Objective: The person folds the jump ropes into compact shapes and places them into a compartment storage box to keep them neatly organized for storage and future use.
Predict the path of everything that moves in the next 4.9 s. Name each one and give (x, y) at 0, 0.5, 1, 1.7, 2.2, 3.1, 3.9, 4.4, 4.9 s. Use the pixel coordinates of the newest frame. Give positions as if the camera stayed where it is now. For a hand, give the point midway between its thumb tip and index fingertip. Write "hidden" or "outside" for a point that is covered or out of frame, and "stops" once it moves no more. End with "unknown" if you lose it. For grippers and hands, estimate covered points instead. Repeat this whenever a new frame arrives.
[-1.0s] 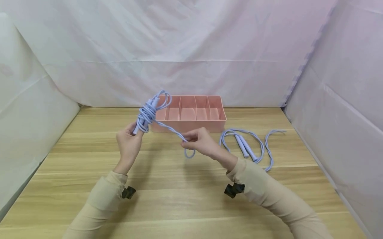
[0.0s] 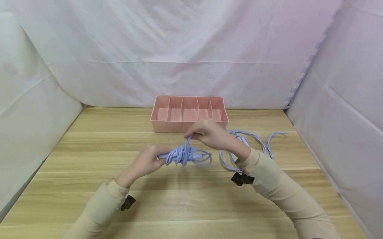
light blue jump rope: hidden (177, 154) (176, 151) (174, 144) (175, 145) (177, 138) (180, 133) (189, 112) (191, 109)

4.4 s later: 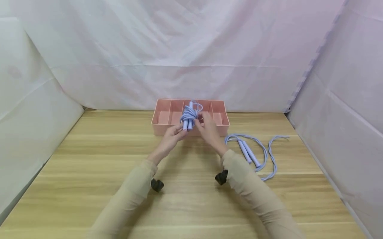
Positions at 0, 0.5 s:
left hand: (187, 127) (192, 121)

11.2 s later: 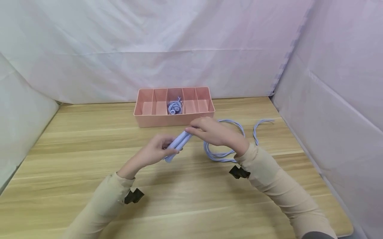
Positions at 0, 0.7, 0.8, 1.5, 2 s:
light blue jump rope: (179, 143) (177, 150) (177, 147) (174, 138) (159, 117)
left hand: (181, 148) (180, 154) (179, 153) (175, 152) (164, 132)
right hand: (190, 133) (186, 133) (186, 130) (189, 116) (187, 108)

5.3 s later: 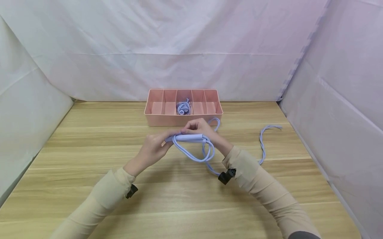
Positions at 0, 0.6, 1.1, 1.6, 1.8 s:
light blue jump rope: (187, 139) (185, 135) (164, 116) (158, 113) (164, 117)
left hand: (177, 137) (174, 135) (157, 123) (148, 120) (152, 123)

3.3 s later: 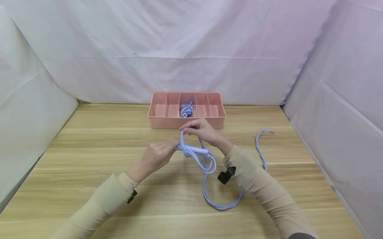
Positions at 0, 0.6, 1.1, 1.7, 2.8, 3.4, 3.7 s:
light blue jump rope: hidden (185, 130) (176, 122) (161, 119) (192, 164) (190, 162) (183, 138)

